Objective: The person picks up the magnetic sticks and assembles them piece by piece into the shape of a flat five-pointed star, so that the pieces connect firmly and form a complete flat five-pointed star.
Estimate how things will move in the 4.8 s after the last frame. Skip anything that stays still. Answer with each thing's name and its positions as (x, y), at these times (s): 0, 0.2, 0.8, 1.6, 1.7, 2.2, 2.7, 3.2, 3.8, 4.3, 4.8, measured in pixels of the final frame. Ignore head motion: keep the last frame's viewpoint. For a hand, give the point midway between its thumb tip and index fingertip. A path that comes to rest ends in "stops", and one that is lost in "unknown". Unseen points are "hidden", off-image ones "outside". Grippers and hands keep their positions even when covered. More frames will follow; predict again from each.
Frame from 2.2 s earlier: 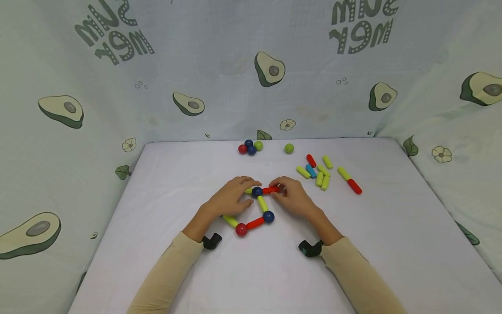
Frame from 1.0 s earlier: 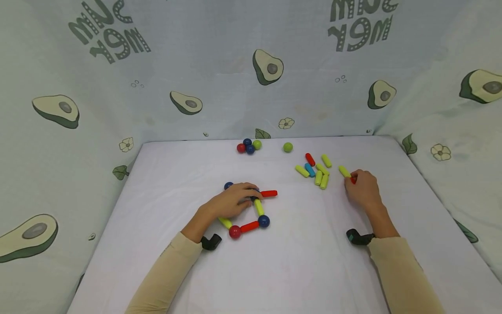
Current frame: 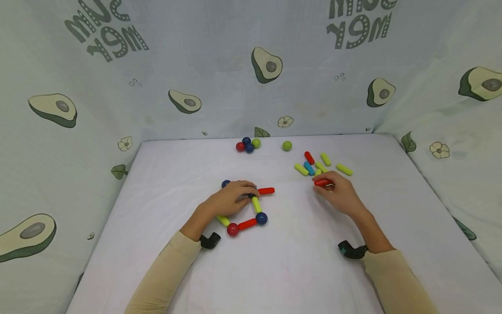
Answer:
red magnetic stick: (322, 183) (301, 192) (273, 210) (269, 208) (269, 208) (265, 211) (264, 212) (264, 212) (264, 212) (263, 209) (264, 206)
green magnetic ball: (287, 146) (287, 146) (287, 146) (287, 146) (287, 146) (287, 150) (287, 182) (277, 195) (277, 196) (277, 197) (275, 200)
left hand: (263, 200) (263, 200) (263, 199) (264, 195) (265, 196) (263, 196) (269, 196) (268, 196) (272, 216) (272, 214) (274, 211)
right hand: (325, 185) (306, 194) (279, 214) (290, 176) (295, 163) (294, 150) (294, 184) (284, 197) (285, 197) (285, 199) (283, 203)

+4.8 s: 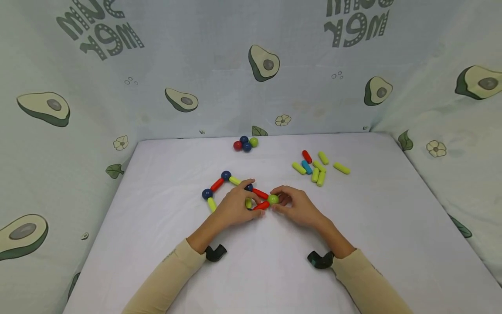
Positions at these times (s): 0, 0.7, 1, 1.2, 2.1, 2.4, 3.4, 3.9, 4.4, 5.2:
magnetic stick and ball frame: (231, 199) (231, 193) (232, 194) (233, 192) (237, 192) (239, 192) (235, 196) stops
red magnetic stick: (260, 194) (259, 197) (259, 199) (256, 207) (250, 214) (250, 215) (245, 221) stops
red magnetic stick: (262, 206) (256, 211) (254, 213) (246, 219) (237, 220) (235, 220) (231, 225) (230, 227) stops
green magnetic ball: (273, 200) (269, 208) (269, 211) (261, 222) (248, 229) (245, 230) (242, 237) (241, 238) (235, 237) (236, 238)
lime magnetic stick: (321, 178) (321, 178) (321, 178) (321, 178) (319, 176) (280, 198) (264, 207) (263, 209) stops
lime magnetic stick: (318, 166) (318, 166) (318, 166) (318, 166) (318, 166) (318, 166) (318, 166) (325, 180) (331, 174) (263, 198)
left hand: (271, 210) (267, 195) (263, 195) (262, 201) (256, 204) (256, 205) (261, 199) (262, 197) stops
right hand: (281, 202) (278, 208) (304, 187) (329, 178) (329, 179) (288, 200) (310, 180) (340, 171) (341, 171) (277, 191)

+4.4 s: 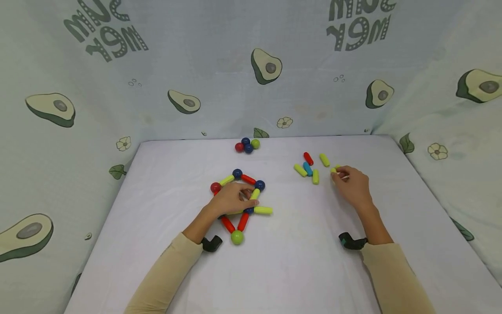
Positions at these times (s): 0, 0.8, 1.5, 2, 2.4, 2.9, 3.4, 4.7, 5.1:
lime magnetic stick: (335, 171) (268, 192) (265, 190) (264, 190) (263, 188) (264, 188) (267, 191) stops
green magnetic ball: (255, 144) (255, 144) (255, 144) (255, 144) (254, 144) (264, 148) (278, 165) (275, 208) (276, 206)
left hand: (265, 198) (267, 199) (261, 196) (261, 196) (261, 196) (261, 195) (265, 210) (267, 209) (270, 210)
right hand: (344, 172) (279, 192) (274, 179) (273, 154) (266, 142) (271, 146) (286, 165) (287, 198) (280, 191)

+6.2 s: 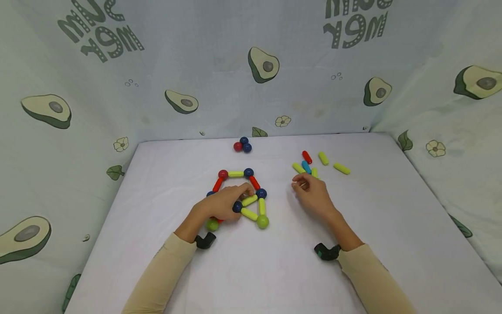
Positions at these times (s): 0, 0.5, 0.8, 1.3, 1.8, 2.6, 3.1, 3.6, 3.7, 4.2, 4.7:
red magnetic stick: (220, 220) (219, 220) hidden hidden hidden hidden hidden hidden hidden hidden (203, 204)
red magnetic stick: hidden hidden (213, 193) (213, 192) (214, 191) (205, 195) (201, 196) stops
green magnetic ball: (213, 225) (212, 226) (203, 203) (205, 202) (205, 201) (195, 207) stops
lime magnetic stick: (249, 215) (248, 217) (241, 219) (241, 220) (240, 220) (234, 222) (232, 221) stops
lime magnetic stick: (262, 207) (261, 211) (254, 218) (254, 217) (253, 217) (247, 219) (244, 216) (244, 216) (244, 216) (243, 218) (240, 222)
green magnetic ball: (263, 222) (260, 226) (246, 230) (245, 230) (243, 230) (239, 232) (236, 229) stops
lime magnetic stick: (315, 173) (315, 174) (316, 177) (320, 177) (289, 199) (266, 205) (265, 200) (264, 200) (264, 200) (263, 200) (264, 204)
right hand: (303, 183) (327, 178) (330, 181) (333, 179) (300, 200) (279, 198) (266, 158) (264, 150) (272, 150) (314, 166) (323, 171)

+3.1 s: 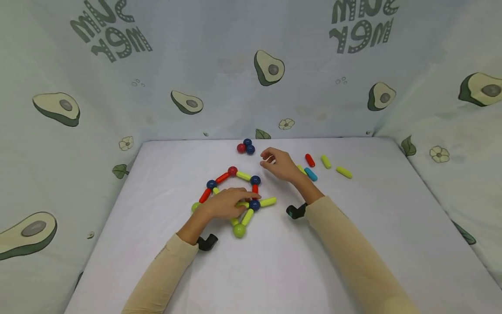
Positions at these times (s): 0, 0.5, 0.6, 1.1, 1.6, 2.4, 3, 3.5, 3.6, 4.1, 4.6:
lime magnetic stick: (247, 217) (247, 218) (247, 217) (246, 219) (243, 223) stops
light blue magnetic stick: (311, 174) (311, 174) (311, 174) (308, 170) (314, 171) (270, 191) stops
dark blue magnetic ball: (250, 149) (250, 149) (250, 149) (250, 149) (250, 149) (250, 149) (250, 149) (250, 149) (250, 150) (257, 159) (284, 186)
left hand: (261, 205) (264, 204) (265, 204) (267, 208) (267, 204) (269, 207) (271, 211) stops
right hand: (270, 160) (267, 152) (276, 152) (317, 169) (326, 173) (282, 194) (277, 183) (260, 152) (258, 152) (264, 158) (292, 187)

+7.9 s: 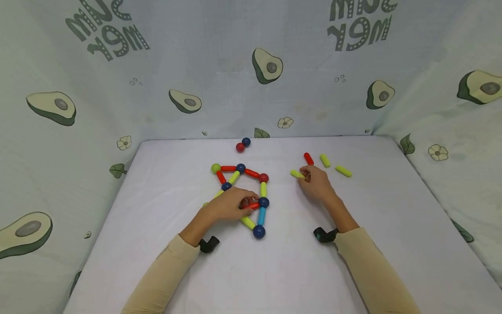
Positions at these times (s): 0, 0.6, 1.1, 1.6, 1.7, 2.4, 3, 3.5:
lime magnetic stick: (298, 174) (284, 195) (277, 200) (275, 206) stops
lime magnetic stick: (344, 171) (344, 171) (344, 171) (340, 169) (340, 168) (347, 171) (299, 183) (275, 187)
right hand: (310, 176) (295, 196) (287, 200) (338, 171) (347, 169) (356, 171) (310, 185) (285, 190)

